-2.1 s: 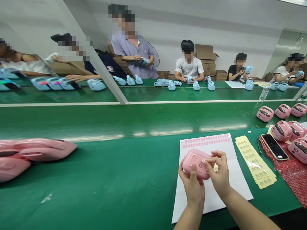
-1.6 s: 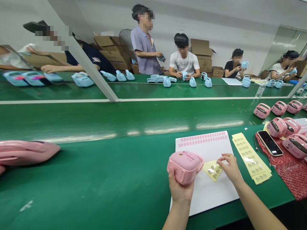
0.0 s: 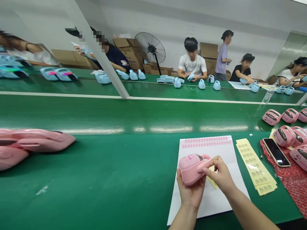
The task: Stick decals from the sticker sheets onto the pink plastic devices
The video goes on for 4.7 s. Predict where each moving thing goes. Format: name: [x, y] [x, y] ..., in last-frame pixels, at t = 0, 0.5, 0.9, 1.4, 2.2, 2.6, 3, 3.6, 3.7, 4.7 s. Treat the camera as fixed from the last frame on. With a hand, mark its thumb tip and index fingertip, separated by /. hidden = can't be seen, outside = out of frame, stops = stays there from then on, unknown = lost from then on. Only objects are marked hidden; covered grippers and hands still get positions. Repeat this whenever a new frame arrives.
pink plastic device with handle: [193, 169] [193, 170] [195, 171] [190, 176] [204, 177] [209, 182] [209, 183] [210, 182] [210, 185] [218, 115]
left hand: [182, 168]/[192, 158] [182, 168]/[192, 159] [183, 169]/[194, 159] [178, 173]/[190, 161] [203, 189]/[197, 161] [205, 194]/[205, 168] [205, 195]/[204, 168] [204, 196]/[203, 169] [204, 198]/[203, 171] unknown
right hand: [202, 169]/[204, 171] [203, 168]/[204, 172] [211, 153]/[215, 150] [225, 140]/[223, 141] [213, 158]/[214, 158] [208, 176]/[208, 175] [207, 174]/[208, 175] [206, 175]/[208, 175] [205, 176]/[205, 162] [219, 114]/[220, 114]

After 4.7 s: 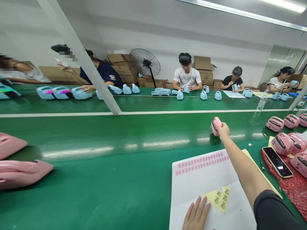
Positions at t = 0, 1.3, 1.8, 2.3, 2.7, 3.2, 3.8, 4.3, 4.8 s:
pink plastic device with handle: [216, 127] [227, 128] stops
white sheet with pink stickers: [211, 198] [210, 199] [211, 200] [208, 189] [208, 190] [209, 199] [210, 198] [210, 194] [209, 194]
right hand: [217, 125]/[218, 124] [230, 211]/[223, 211] [220, 168]/[218, 158] [215, 160]/[214, 152] [217, 160]/[214, 154] [214, 178]/[207, 167] [203, 167]/[202, 156] [203, 166]/[202, 156] [204, 165]/[204, 153]

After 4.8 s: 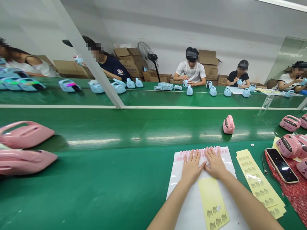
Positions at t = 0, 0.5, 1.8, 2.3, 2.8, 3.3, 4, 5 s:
left hand: [204, 161]/[201, 151] [206, 160]/[203, 151] [203, 161]/[196, 150] [202, 159]/[197, 150] [197, 160]/[192, 149] [195, 161]/[192, 150] [191, 155]/[180, 147] [189, 165]/[188, 155]
right hand: [203, 163]/[203, 151] [204, 163]/[205, 151] [205, 157]/[204, 147] [203, 157]/[200, 149] [210, 155]/[214, 145] [212, 155]/[216, 146] [215, 152]/[222, 144] [214, 164]/[216, 153]

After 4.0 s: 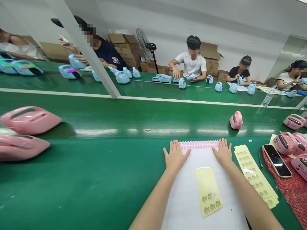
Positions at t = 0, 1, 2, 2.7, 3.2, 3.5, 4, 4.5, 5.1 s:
small yellow sticker sheet: [209, 192] [209, 192] [215, 189] [212, 187] stops
white sheet with pink stickers: [201, 187] [202, 189] [207, 190] stops
left hand: [188, 149]/[177, 141] [187, 158]/[185, 149] [207, 199]/[209, 184] [208, 200]/[209, 182] [202, 179]/[203, 173] [201, 179]/[203, 172] [202, 179]/[204, 173] stops
right hand: [213, 147]/[220, 140] [211, 158]/[214, 148] [222, 187]/[219, 190] [215, 166]/[214, 168] [213, 159]/[211, 160] [213, 160]/[211, 159] [213, 167]/[208, 163] stops

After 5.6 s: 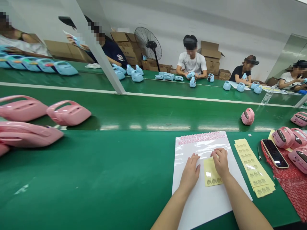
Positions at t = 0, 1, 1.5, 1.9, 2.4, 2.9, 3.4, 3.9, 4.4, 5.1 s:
left hand: [196, 165]/[201, 158] [191, 164]/[197, 161] [191, 164]/[197, 163] stops
right hand: [213, 151]/[210, 157] [204, 161]/[201, 166] [211, 153]/[208, 161] [212, 152]/[209, 160] [210, 154]/[210, 158] [210, 160]/[209, 161] [211, 159]/[209, 160] [211, 157]/[210, 158] [211, 157]/[210, 159] [210, 156]/[209, 155]

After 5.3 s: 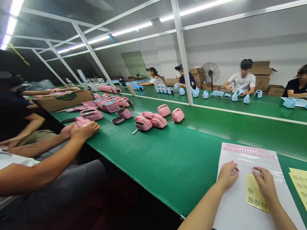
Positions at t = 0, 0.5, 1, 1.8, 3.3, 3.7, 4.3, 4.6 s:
pink plastic device with handle: [178, 115] [178, 115] [178, 115] [178, 115] hidden [278, 166] [250, 178] [238, 168]
left hand: [237, 174]/[240, 173] [237, 175]/[241, 173] [236, 175]/[240, 173] [199, 132]/[199, 131] unknown
right hand: [254, 171]/[252, 171] [253, 171]/[253, 173] [252, 171]/[252, 173] [249, 177]/[249, 179] [252, 166]/[264, 154] [252, 156]/[264, 141] [254, 169]/[267, 153] [273, 177]/[271, 172]

